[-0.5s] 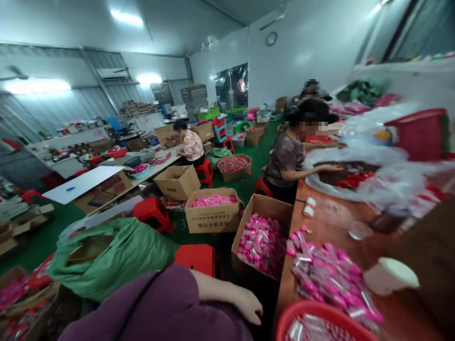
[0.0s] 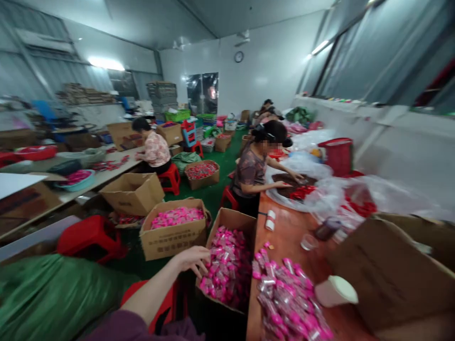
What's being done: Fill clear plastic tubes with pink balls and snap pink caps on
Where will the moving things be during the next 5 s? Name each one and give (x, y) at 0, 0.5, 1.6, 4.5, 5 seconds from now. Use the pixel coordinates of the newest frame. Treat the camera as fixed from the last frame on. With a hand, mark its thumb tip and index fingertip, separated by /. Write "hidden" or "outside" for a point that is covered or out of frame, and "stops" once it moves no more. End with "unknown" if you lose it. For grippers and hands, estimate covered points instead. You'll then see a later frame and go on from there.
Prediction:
left hand: (214, 257)/(211, 258) (167, 235)/(174, 241) (174, 278)/(176, 277) (198, 130)/(212, 130) outside

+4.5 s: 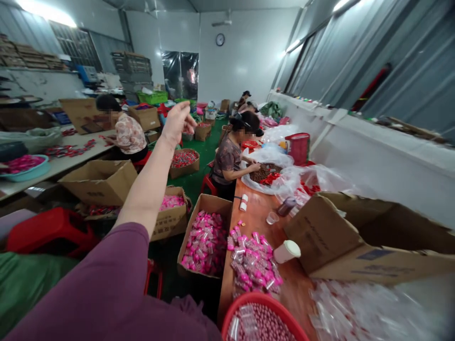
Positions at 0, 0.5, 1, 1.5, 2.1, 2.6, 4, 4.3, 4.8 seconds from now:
clear plastic tube: hidden hidden hidden (243, 319) (251, 339) hidden outside outside outside
left hand: (182, 113)/(195, 115) (242, 305)/(243, 305) unknown

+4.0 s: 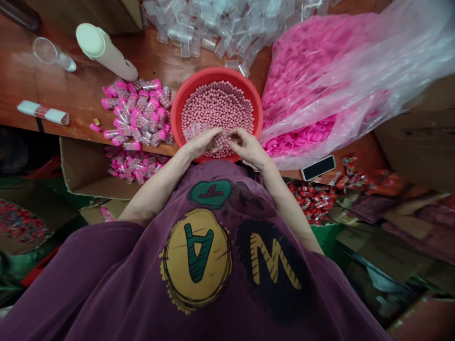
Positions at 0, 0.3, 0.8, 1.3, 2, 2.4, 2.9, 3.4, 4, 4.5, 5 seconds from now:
clear plastic tube: (219, 141) (215, 143) (223, 147) (234, 142) (232, 138) (235, 142) (238, 145) (243, 144) (228, 150) (137, 122) hidden
pink snap cap: hidden hidden (270, 145) (262, 124) (235, 125) (236, 131) (243, 137) (247, 134) (230, 142) (137, 114) hidden
left hand: (225, 126)/(224, 138) (223, 129)/(219, 139) (228, 137)/(230, 142) (238, 139)/(246, 134) (242, 132)/(239, 133) (245, 138)/(239, 141) (243, 140)/(237, 145) (249, 137)/(245, 140) (232, 144)/(231, 148) (145, 117)/(146, 124) (197, 126)/(202, 116)
right hand: (227, 142)/(223, 136) (224, 142)/(226, 138) (271, 144)/(273, 140) (272, 133)/(268, 124) (243, 132)/(237, 129) (245, 142)/(237, 138) (244, 135)/(240, 125) (231, 148)/(240, 126) (223, 154)/(226, 143) (205, 134)/(209, 129) (218, 135)/(215, 121)

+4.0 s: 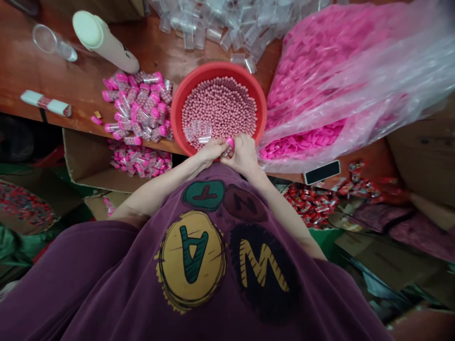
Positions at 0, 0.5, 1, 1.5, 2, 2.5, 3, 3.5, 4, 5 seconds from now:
clear plastic tube: (228, 150) (137, 118) hidden hidden hidden hidden hidden hidden hidden hidden
pink snap cap: (230, 142) (137, 109) hidden hidden hidden hidden hidden hidden hidden hidden
clear plastic tube: hidden (209, 128) (216, 126) (224, 113) (229, 125) (224, 135) (218, 140) (230, 146) (242, 139) (236, 143)
pink snap cap: hidden hidden hidden hidden hidden hidden hidden (277, 142) (296, 143) (247, 138)
left hand: (232, 144)/(231, 148) (145, 112)/(146, 119) (197, 123)/(203, 113) (221, 117)/(224, 121) (228, 132)/(234, 122) (225, 126)/(229, 132) (226, 131)/(223, 136) (238, 141)/(235, 143) (246, 141)/(248, 135) (247, 141)/(245, 136)
right hand: (223, 154)/(227, 142) (206, 131)/(211, 126) (219, 134)/(217, 119) (245, 143)/(245, 134) (248, 135)/(244, 129) (228, 139)/(224, 131) (233, 143)/(235, 139) (273, 139)/(276, 138) (293, 140)/(290, 143) (244, 137)/(241, 136)

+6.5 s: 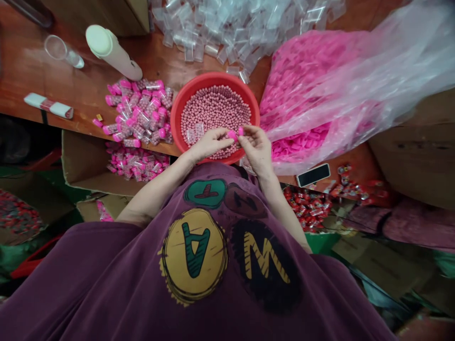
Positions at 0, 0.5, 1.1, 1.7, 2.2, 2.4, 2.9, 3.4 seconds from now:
clear plastic tube: (229, 141) (227, 145) (215, 145) (208, 141) (141, 113) hidden hidden hidden
pink snap cap: (234, 134) (228, 137) (215, 138) (208, 134) (142, 104) hidden hidden hidden
clear plastic tube: hidden hidden hidden hidden (205, 130) (208, 127) (216, 133) (210, 114)
left hand: (237, 140)/(232, 141) (242, 137)/(231, 143) (218, 140)/(217, 142) (214, 132)/(209, 139) (149, 109)/(137, 99) (196, 120)/(192, 112) (220, 137)/(220, 130) (211, 120)/(214, 122)
right hand: (238, 136)/(239, 125) (221, 149)/(225, 136) (210, 146)/(212, 137) (201, 146)/(206, 134) (201, 133)/(206, 123) (206, 128)/(207, 123) (215, 135)/(215, 135) (243, 151)/(240, 152)

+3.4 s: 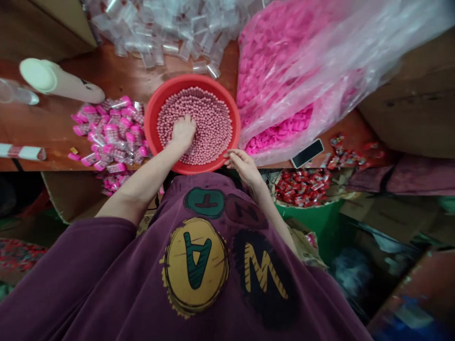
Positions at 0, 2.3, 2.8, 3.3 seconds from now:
clear plastic tube: (188, 119) hidden (175, 151) (187, 142)
left hand: (190, 125)/(195, 125) (192, 148)/(191, 145) (175, 139)/(180, 141) (198, 143)/(196, 131)

